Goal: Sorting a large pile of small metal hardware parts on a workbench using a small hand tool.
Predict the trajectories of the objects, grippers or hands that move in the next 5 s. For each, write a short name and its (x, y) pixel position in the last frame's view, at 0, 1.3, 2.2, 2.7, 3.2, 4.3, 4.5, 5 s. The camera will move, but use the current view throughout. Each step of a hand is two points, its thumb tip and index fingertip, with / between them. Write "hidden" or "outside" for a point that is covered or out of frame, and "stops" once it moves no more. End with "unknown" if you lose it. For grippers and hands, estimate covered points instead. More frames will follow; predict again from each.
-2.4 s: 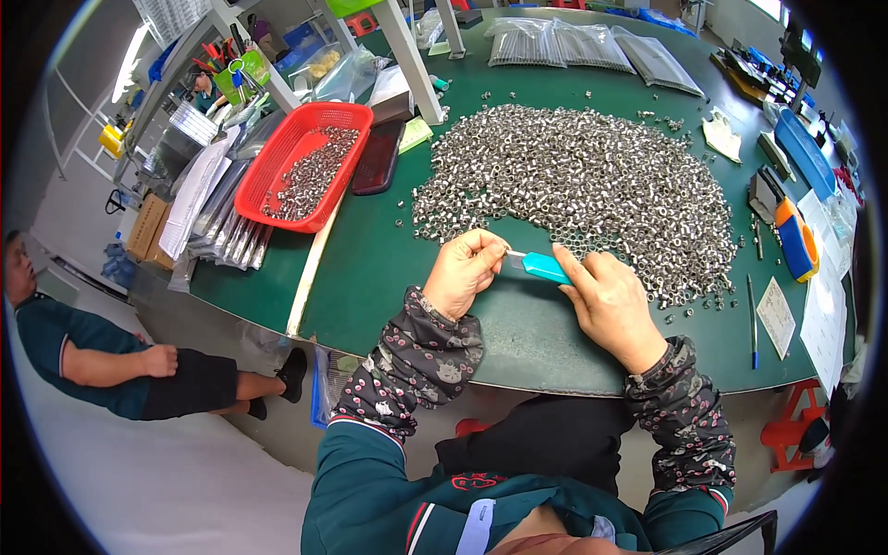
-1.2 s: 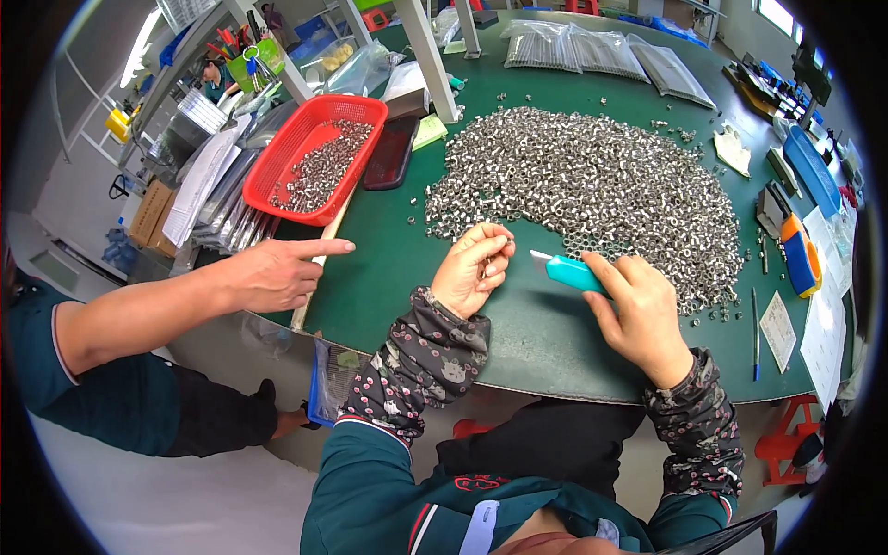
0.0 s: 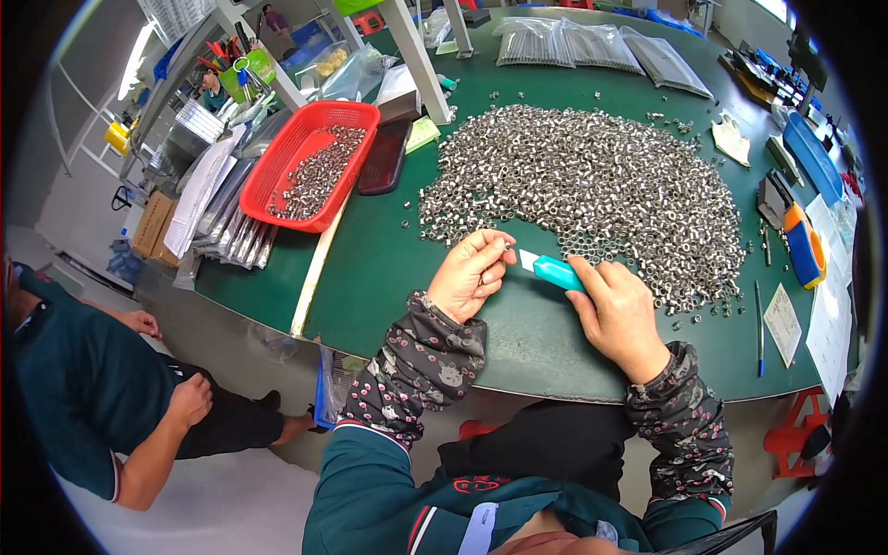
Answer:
left hand: (497, 241)/(507, 242) (501, 246)/(514, 248) (504, 246)/(514, 252) (504, 245)/(518, 239) (504, 250)/(512, 237) (270, 119)/(296, 117) (303, 152)/(303, 156) (381, 243)/(383, 227)

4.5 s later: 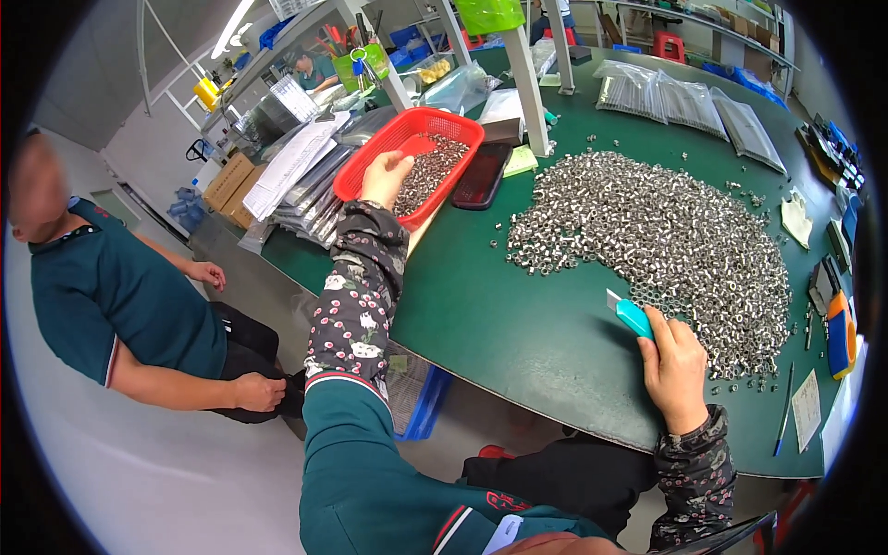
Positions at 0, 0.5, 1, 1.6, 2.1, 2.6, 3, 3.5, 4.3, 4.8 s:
teal utility knife: (634, 318) (632, 322) (634, 326) (630, 343) (629, 344) (630, 344) (630, 344) (630, 342) (633, 336) (640, 321)
left hand: (406, 153)/(403, 157) (464, 257)/(469, 242) (461, 176)/(479, 146) (484, 161)/(501, 138) (482, 163)/(498, 138) (480, 163)/(497, 139) (481, 165)/(499, 140) (474, 160)/(490, 136) (456, 185)/(481, 161) (481, 244)/(482, 219)
right hand: (646, 343)/(653, 311) (644, 349)/(650, 314) (646, 353)/(651, 317) (637, 367)/(647, 328) (639, 368)/(648, 330) (640, 369)/(648, 330) (640, 369)/(650, 330) (640, 367)/(649, 329) (646, 361)/(651, 325) (651, 346)/(657, 314)

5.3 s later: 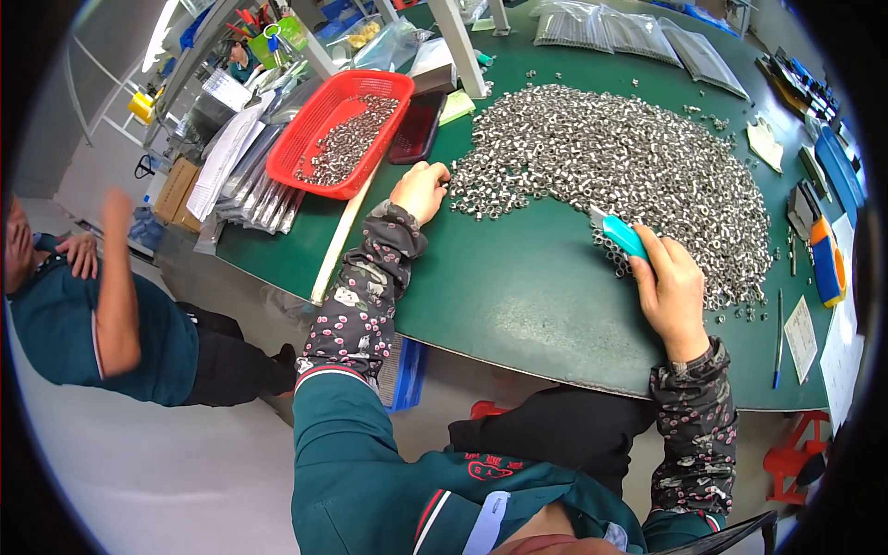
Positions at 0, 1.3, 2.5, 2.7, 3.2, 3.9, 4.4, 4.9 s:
teal utility knife: (623, 236) (608, 248) (506, 270) (464, 279) (458, 280) (474, 273) (466, 274) (482, 266)
small metal ring fitting: hidden (522, 206) (429, 249) (411, 265) (404, 269) (407, 249) (417, 263) (401, 239)
left hand: (441, 194)/(443, 180) (513, 205)/(518, 196) (428, 248)/(435, 242) (412, 264)/(419, 255) (416, 270)/(421, 259) (423, 254)/(415, 244) (426, 263)/(419, 251) (418, 242)/(412, 235)
right hand: (638, 261)/(642, 228) (621, 274)/(626, 240) (527, 291)/(525, 265) (489, 296)/(486, 276) (474, 293)/(473, 288) (486, 292)/(494, 271) stops

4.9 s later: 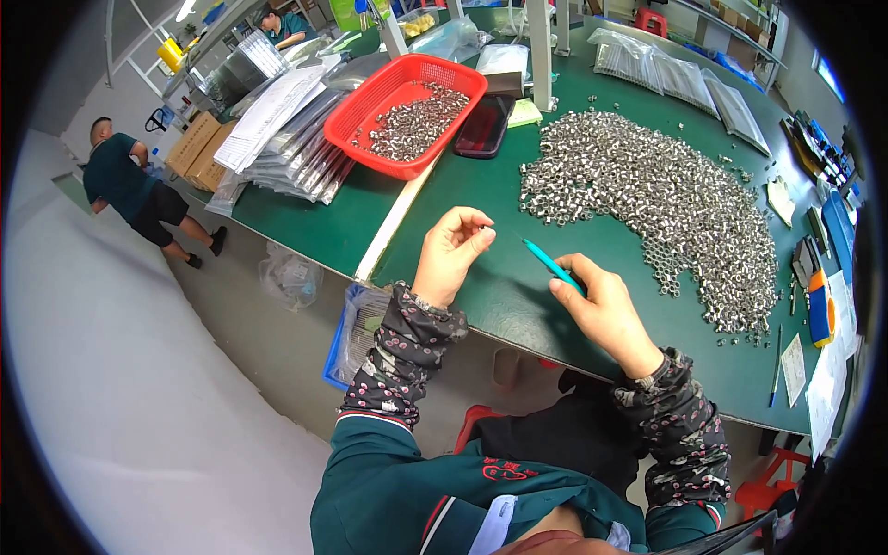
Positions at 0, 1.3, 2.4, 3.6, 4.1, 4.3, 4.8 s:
teal utility knife: (554, 266) (520, 272) (715, 293) (697, 265) (628, 267) stops
small metal ring fitting: (487, 228) (488, 247) (487, 244) (587, 211) (588, 235) (589, 236) (589, 243)
left hand: (492, 235)/(486, 227) (485, 255)/(484, 242) (482, 249)/(481, 237) (585, 216)/(583, 202) (583, 231)/(590, 227) (584, 231)/(590, 230) (587, 238)/(590, 238)
right hand: (554, 286)/(560, 274) (537, 281)/(538, 294) (718, 315)/(711, 311) (699, 290)/(708, 271) (635, 291)/(643, 274) (635, 291)/(638, 275) (632, 293)/(637, 279)

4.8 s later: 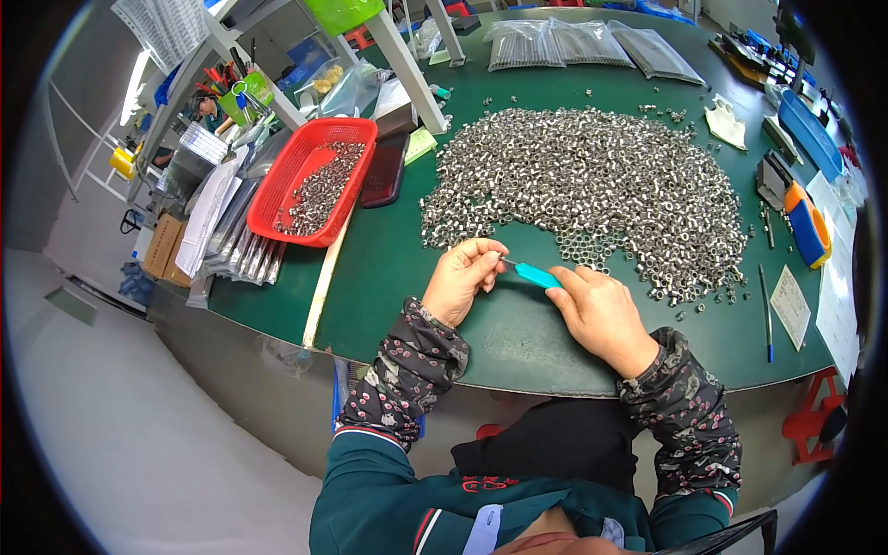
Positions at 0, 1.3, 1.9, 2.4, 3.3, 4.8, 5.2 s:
right hand: (555, 296)/(559, 278) (562, 290)/(571, 262) (558, 294)/(563, 269) (556, 297)/(563, 280) (558, 293)/(559, 264) stops

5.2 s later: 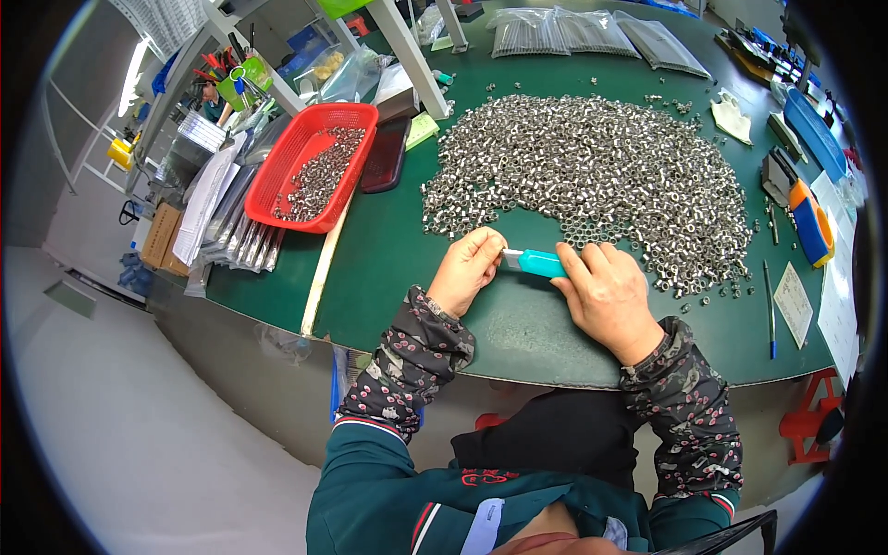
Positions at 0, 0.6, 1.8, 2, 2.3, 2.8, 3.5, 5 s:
teal utility knife: (542, 262) (545, 268) (556, 254) (553, 257) (548, 261) (550, 260) (576, 246) (552, 269)
left hand: (498, 237)/(504, 252) (498, 244)/(500, 263) (496, 239)/(503, 241) (497, 241)/(500, 234) (502, 246)/(505, 241) (499, 247)/(505, 244) (483, 233)/(493, 236) (501, 243)/(502, 233)
right hand: (563, 284)/(565, 249) (566, 285)/(566, 250) (577, 276)/(575, 238) (570, 279)/(573, 248) (565, 280)/(566, 255) (570, 279)/(569, 247) (599, 269)/(598, 243) (569, 292)/(577, 271)

